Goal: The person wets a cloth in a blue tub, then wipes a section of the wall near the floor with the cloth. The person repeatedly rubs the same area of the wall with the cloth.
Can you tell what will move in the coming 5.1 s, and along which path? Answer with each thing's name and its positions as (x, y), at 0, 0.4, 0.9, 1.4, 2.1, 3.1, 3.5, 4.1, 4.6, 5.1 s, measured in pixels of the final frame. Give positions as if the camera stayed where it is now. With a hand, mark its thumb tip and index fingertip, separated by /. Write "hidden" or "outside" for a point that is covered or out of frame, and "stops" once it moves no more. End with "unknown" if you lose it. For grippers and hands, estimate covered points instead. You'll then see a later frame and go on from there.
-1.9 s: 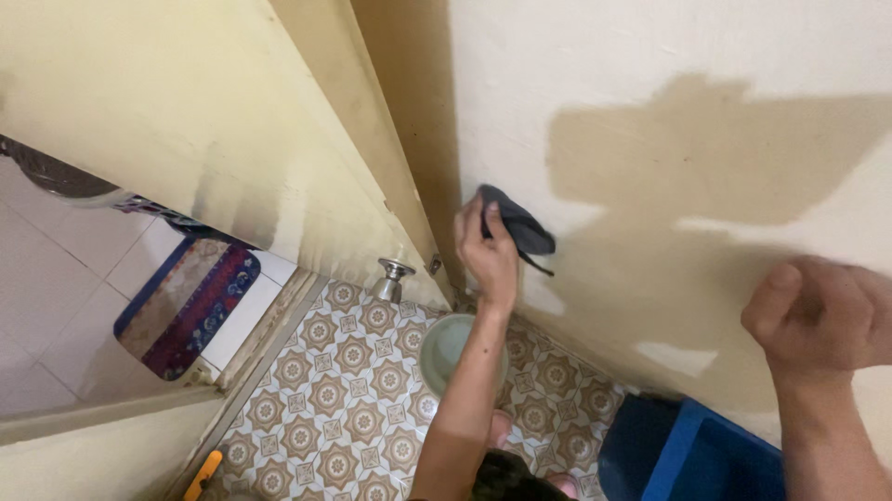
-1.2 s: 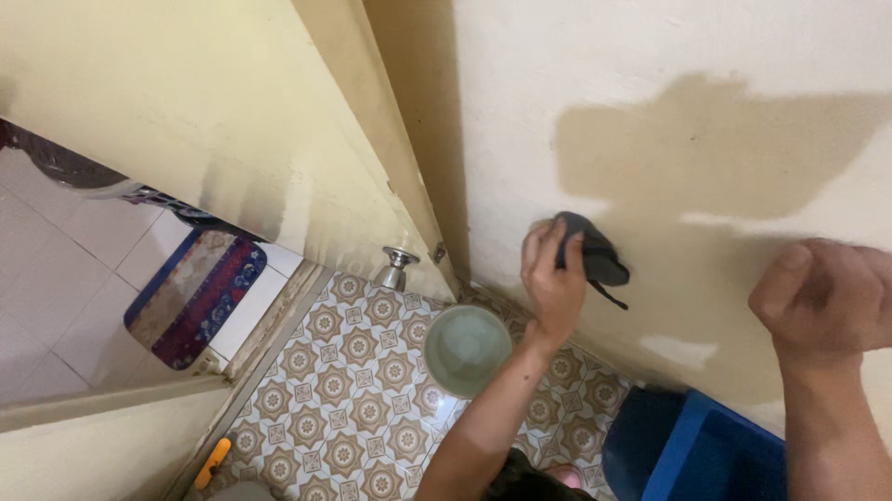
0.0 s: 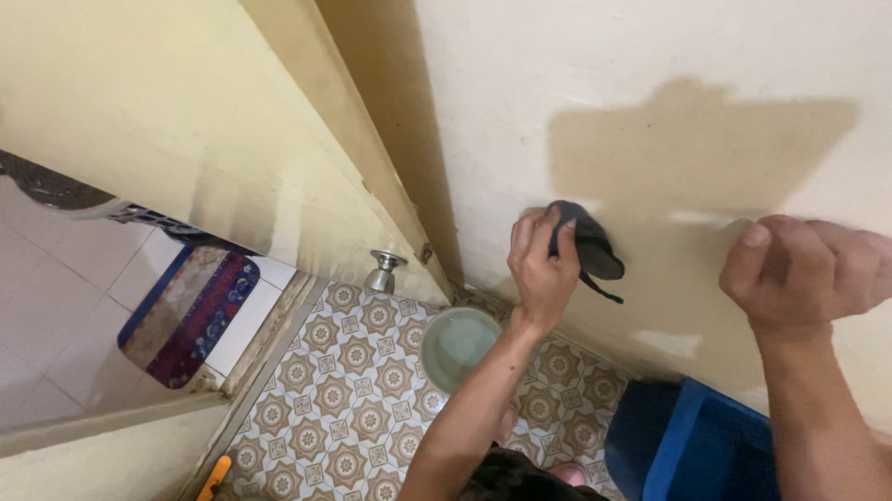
dark gray and yellow cleaning cloth: (585, 241) (497, 244) (534, 301) (549, 253) (588, 264) (566, 260) (590, 279) (587, 264) (587, 263) (561, 249)
left hand: (557, 220)/(549, 207) (476, 224)/(466, 218) (516, 281)/(504, 270) (535, 247)/(522, 235) (561, 247)/(553, 233) (538, 241)/(533, 230) (558, 255)/(551, 243) (563, 245)/(555, 234) (550, 240)/(540, 233) (538, 226)/(529, 217)
right hand: (765, 238)/(774, 234) (754, 234)/(768, 232) (760, 231)/(770, 225) (752, 235)/(767, 230) (751, 230)/(761, 232) (748, 232)/(753, 230) (757, 240)/(760, 242) (767, 238)/(771, 237) (752, 240)/(755, 238) (751, 233)/(756, 239)

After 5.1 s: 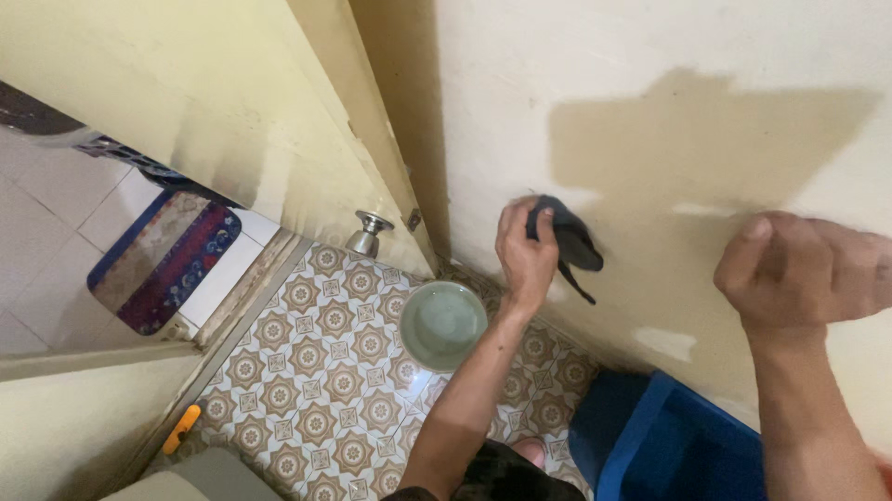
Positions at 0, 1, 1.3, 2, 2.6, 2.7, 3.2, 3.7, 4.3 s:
dark gray and yellow cleaning cloth: (566, 234) (577, 223) (546, 202) (601, 250) (617, 277) (598, 272) (532, 209) (491, 179) (495, 166)
left hand: (545, 209)/(537, 199) (545, 196)/(534, 183) (523, 189)/(513, 177) (576, 231)/(571, 216) (598, 261)/(592, 246) (583, 254)/(578, 239) (504, 193)/(495, 177) (467, 165)/(459, 149) (478, 158)/(471, 144)
right hand: (766, 232)/(770, 239) (785, 232)/(788, 231) (786, 229)/(791, 230) (802, 226)/(795, 239) (793, 228)/(795, 238) (797, 229)/(799, 233) (785, 232)/(791, 237) (775, 234)/(787, 238) (781, 244)/(785, 254)

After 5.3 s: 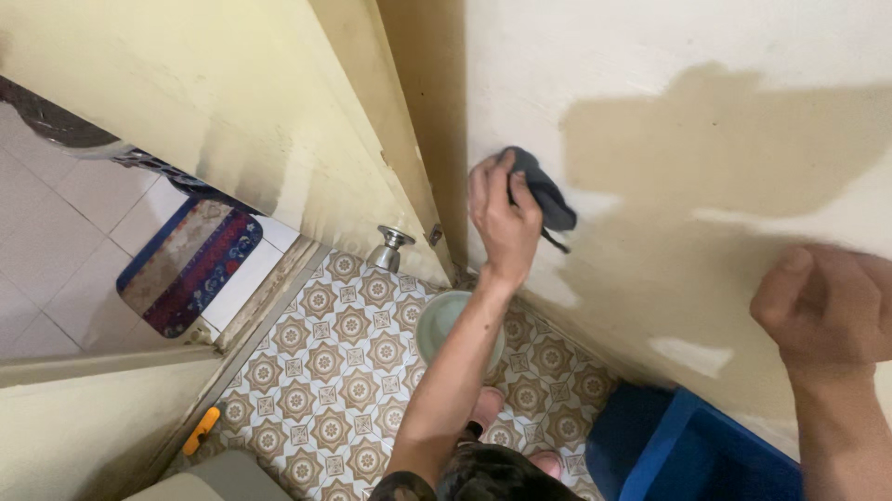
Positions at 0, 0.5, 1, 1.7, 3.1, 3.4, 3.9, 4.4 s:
dark gray and yellow cleaning cloth: (541, 191) (523, 170) (481, 152) (524, 162) (489, 162) (530, 310) (495, 393) (545, 426)
left hand: (505, 169)/(500, 150) (493, 154)/(487, 138) (462, 143)/(451, 126) (494, 142)/(487, 118) (464, 152)/(445, 150) (513, 282)/(513, 284) (489, 345)/(496, 351) (552, 400)/(554, 389)
right hand: (802, 254)/(812, 258) (808, 260)/(815, 263) (794, 266)/(807, 271) (794, 253)/(807, 261) (783, 250)/(795, 259) (786, 249)/(793, 255) (608, 378)/(622, 355) (554, 429)/(547, 406)

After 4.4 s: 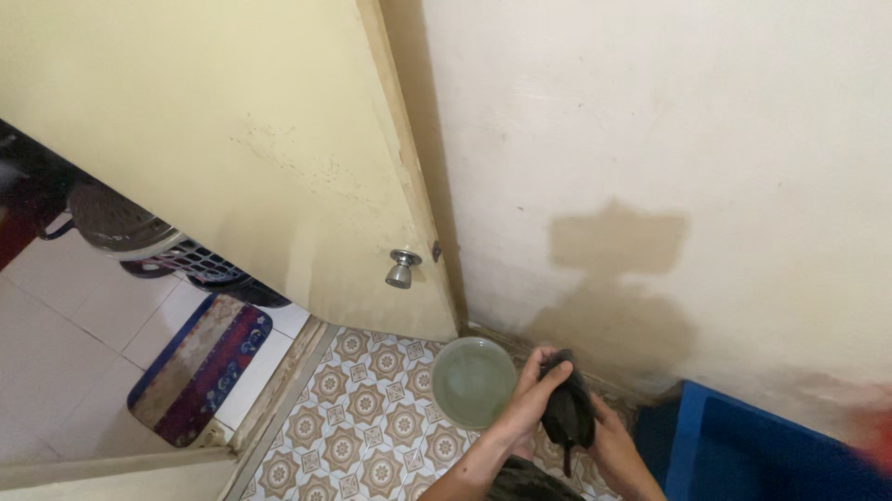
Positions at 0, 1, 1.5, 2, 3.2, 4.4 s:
dark gray and yellow cleaning cloth: (567, 404) outside outside (605, 461) (671, 203) (672, 205)
left hand: (566, 364)/(566, 359) outside outside (573, 437)/(584, 437) (588, 173)/(613, 129) (579, 165)/(608, 119)
right hand: (577, 412)/(566, 395) outside outside (611, 473)/(624, 441) (657, 208)/(693, 169) (660, 209)/(680, 174)

